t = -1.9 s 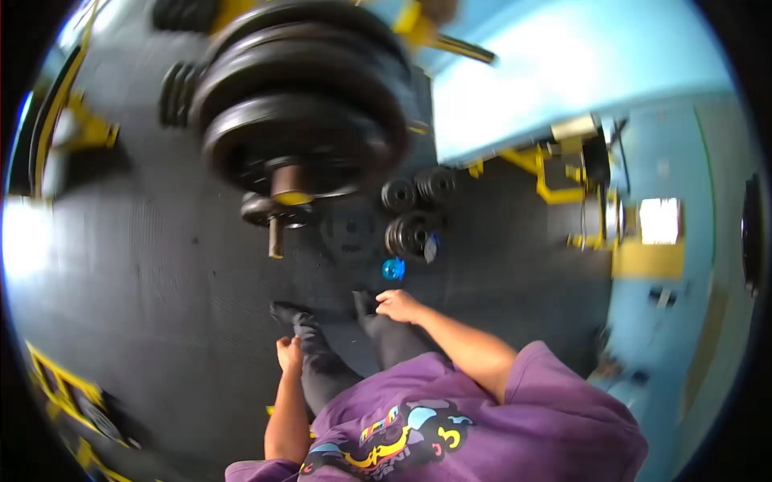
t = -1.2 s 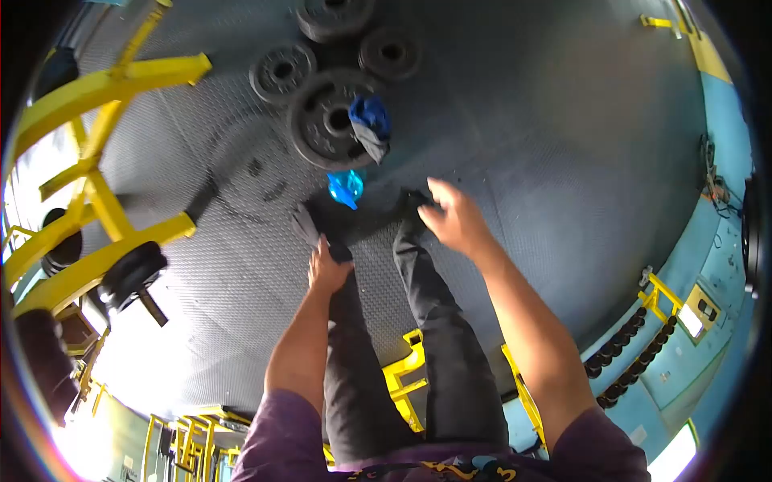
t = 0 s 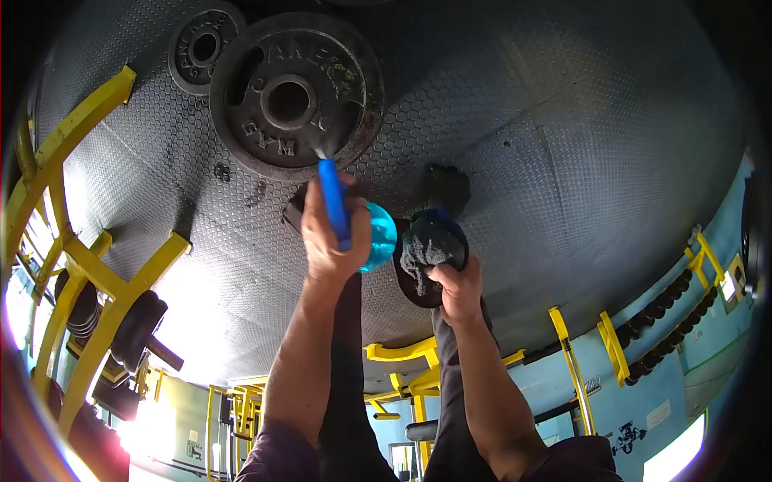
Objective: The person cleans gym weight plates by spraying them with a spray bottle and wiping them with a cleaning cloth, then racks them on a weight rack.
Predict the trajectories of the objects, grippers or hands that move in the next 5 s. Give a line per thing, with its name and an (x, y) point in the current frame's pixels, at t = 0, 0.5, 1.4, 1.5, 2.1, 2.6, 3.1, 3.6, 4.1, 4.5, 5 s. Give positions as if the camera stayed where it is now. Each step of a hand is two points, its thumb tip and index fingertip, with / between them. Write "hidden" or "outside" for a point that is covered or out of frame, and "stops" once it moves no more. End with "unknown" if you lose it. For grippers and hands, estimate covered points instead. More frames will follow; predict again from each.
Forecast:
blue spray bottle: (359, 227) (344, 264) (247, 195) (254, 191) stops
blue and gray cleaning cloth: (431, 251) (429, 243) (348, 121) (335, 99) (314, 103) (200, 55) (220, 69) (323, 138) (398, 327) (411, 291) (405, 175)
left hand: (354, 208)/(343, 175) (342, 247)/(324, 220) (269, 214)/(240, 202) (270, 217)/(238, 205) (256, 168)/(228, 156) (259, 173)/(225, 157) (183, 191)/(207, 167) (185, 203)/(186, 184) (332, 232)/(288, 154) (344, 152)/(333, 82) (338, 144)/(348, 79)
right hand: (433, 267)/(432, 244) (432, 255)/(432, 228) (338, 158)/(311, 131) (329, 137)/(307, 103) (315, 140)/(296, 110) (275, 51)/(272, 31) (216, 112)/(214, 81) (343, 169)/(343, 155) (359, 310)/(378, 317) (405, 244)/(411, 263) (393, 127)/(380, 107)

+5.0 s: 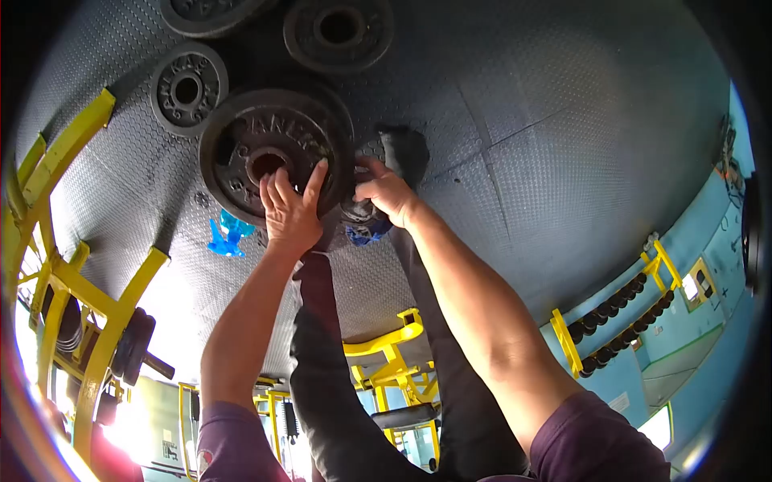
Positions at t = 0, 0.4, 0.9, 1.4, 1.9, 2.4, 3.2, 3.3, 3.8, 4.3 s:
blue and gray cleaning cloth: (363, 217) (346, 285) (283, 333) (292, 242) (250, 101) (229, 164) (181, 260) (207, 169) (229, 92) (313, 143)
large black weight plate: (271, 164) (275, 181) (269, 177) (218, 196) (211, 197) (208, 206) (221, 200) (226, 195) (218, 205) (223, 210)
left hand: (312, 204)/(322, 160) (312, 255)/(303, 163) (261, 239)/(245, 180) (194, 289)/(204, 204) (161, 247)/(176, 205) (172, 246)/(183, 214) (180, 255)/(161, 261) (155, 244)/(169, 233) (145, 254)/(179, 230) (238, 269)/(210, 247)
right hand: (356, 194)/(346, 170) (319, 265)/(290, 238) (282, 283)/(274, 260) (313, 250)/(315, 227) (232, 143)/(248, 109) (224, 206)/(234, 178) (158, 314)/(140, 293) (119, 231)/(120, 206) (226, 78)/(242, 79) (324, 168)/(344, 135)

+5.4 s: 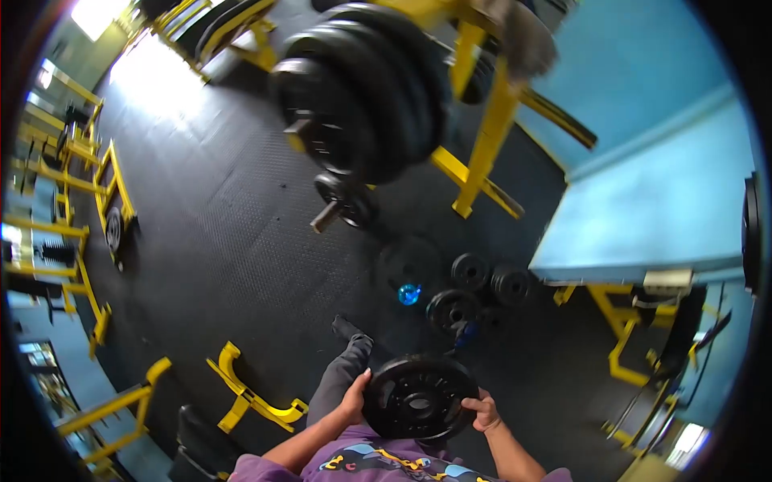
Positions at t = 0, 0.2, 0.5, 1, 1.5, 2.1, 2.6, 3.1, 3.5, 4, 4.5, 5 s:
large black weight plate: (420, 399) (355, 371) (301, 304) (310, 250) (316, 243) (324, 244) (338, 231) (343, 225) stops
left hand: (366, 368)/(384, 384) (307, 332)/(328, 348) (268, 284)/(298, 290) (294, 251)/(318, 256) (302, 248)/(326, 254) (314, 253)/(336, 257) (325, 244)/(350, 247) (335, 242)/(359, 238) (321, 260)/(324, 268) (278, 277)/(277, 273) (387, 406)/(383, 398) (471, 423)/(465, 412)
right hand: (464, 398)/(456, 390) (371, 389)/(381, 370) (290, 309)/(298, 293) (284, 246)/(289, 235) (291, 238)/(293, 228) (294, 237)/(296, 229) (314, 219)/(309, 202) (318, 211)/(312, 193) (307, 267)/(317, 253) (353, 371)/(366, 366) outside/(350, 481) outside

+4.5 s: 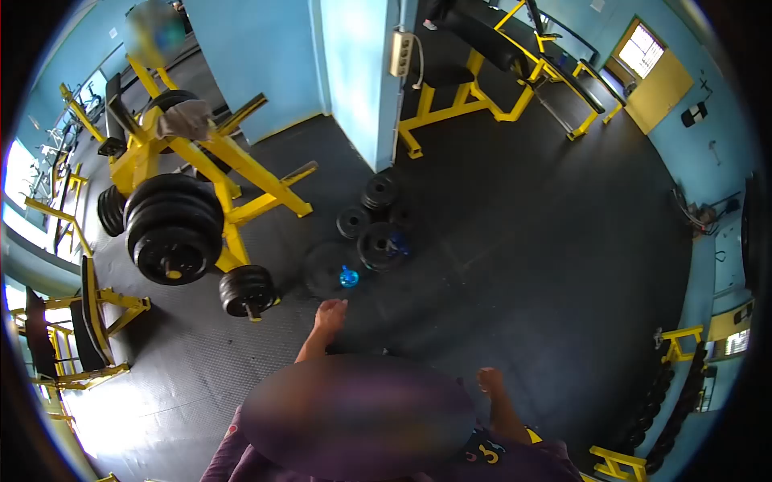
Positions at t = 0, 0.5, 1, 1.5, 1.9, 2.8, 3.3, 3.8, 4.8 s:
blue spray bottle: (349, 277) (349, 277) (349, 277) (349, 277) (349, 277) (346, 266) (386, 245) (408, 226) (408, 227)
blue and gray cleaning cloth: (398, 245) (398, 245) (398, 245) (398, 245) (398, 245) (420, 231) (404, 229) (415, 218) (417, 214)
left hand: (344, 300)/(343, 303) (392, 240)/(387, 244) (392, 208)/(387, 216) (386, 214)/(384, 223) (375, 235)/(373, 245) (345, 261)/(336, 262) (382, 238)/(374, 239) (402, 218)/(396, 223) (399, 225)/(394, 228)
right hand: (474, 374)/(475, 376) (480, 250)/(480, 243) (479, 196)/(475, 191) (430, 149)/(426, 148) (392, 195)/(386, 195) (408, 229)/(413, 227) (391, 224)/(395, 227) (399, 210)/(404, 217) (404, 207)/(410, 211)

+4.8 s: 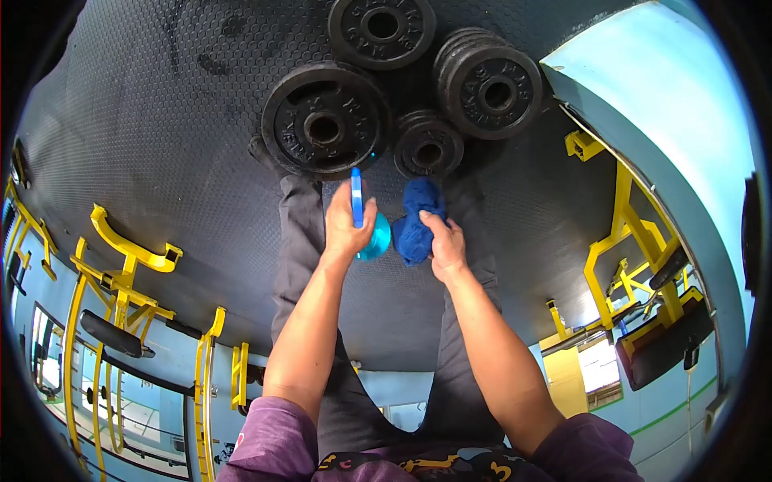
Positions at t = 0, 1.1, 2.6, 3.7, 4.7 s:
blue spray bottle: (368, 224) (219, 46) stops
blue and gray cleaning cloth: (417, 222) (395, 98) (402, 133) (295, 62) (368, 192)
left hand: (368, 201)/(357, 184) (207, 87)/(173, 74) (285, 196)/(268, 179) (305, 203)/(281, 182) (318, 205)/(303, 185)
right hand: (424, 212)/(421, 212) (370, 106)/(381, 95) (370, 151)/(378, 142) (271, 97)/(280, 88) (364, 185)/(373, 201)

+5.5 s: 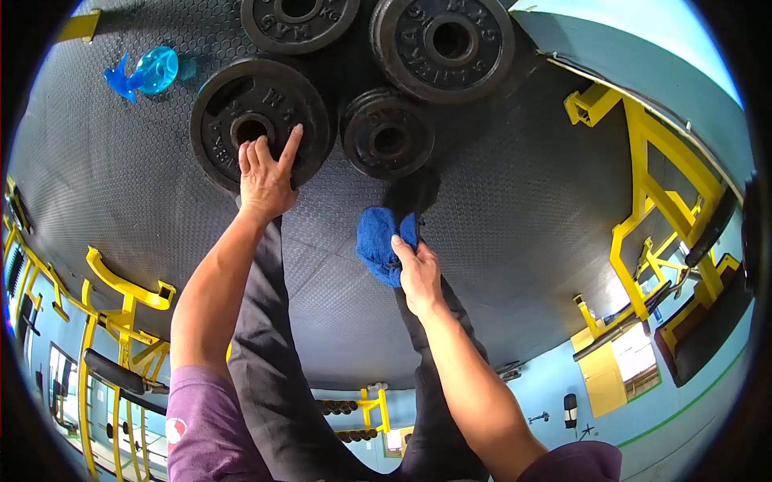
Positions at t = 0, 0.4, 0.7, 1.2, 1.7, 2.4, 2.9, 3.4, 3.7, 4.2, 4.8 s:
blue spray bottle: (145, 74) (145, 74) (145, 74) (145, 74) (145, 74) (145, 74) (135, 76) (216, 256) (327, 260) (136, 67) (165, 29)
blue and gray cleaning cloth: (384, 243) (365, 253) (292, 229) (240, 199) (230, 187) (343, 133) (289, 133) (231, 137) stops
large black weight plate: (257, 128) (236, 129) (188, 186) (237, 207) (232, 195) (223, 198) (188, 199) (191, 194) (200, 192) (186, 188) (205, 187)
left hand: (287, 187)/(300, 126) (240, 212)/(241, 82) (125, 294)/(148, 192) (157, 237)/(200, 191) (153, 227)/(197, 183) (181, 225)/(201, 229) (187, 230)/(204, 229) (152, 219)/(175, 207) (153, 213)/(179, 212) (156, 208)/(181, 210) (156, 207)/(179, 202)
right hand: (397, 236)/(392, 250) (374, 243)/(372, 258) (305, 209)/(291, 216) (318, 191)/(288, 194) (314, 178)/(286, 182) (346, 164)/(384, 145) (135, 88)/(111, 52) (209, 269)/(173, 223) (303, 257)/(296, 226) (142, 76)/(126, 39) (245, 53)/(263, 10)

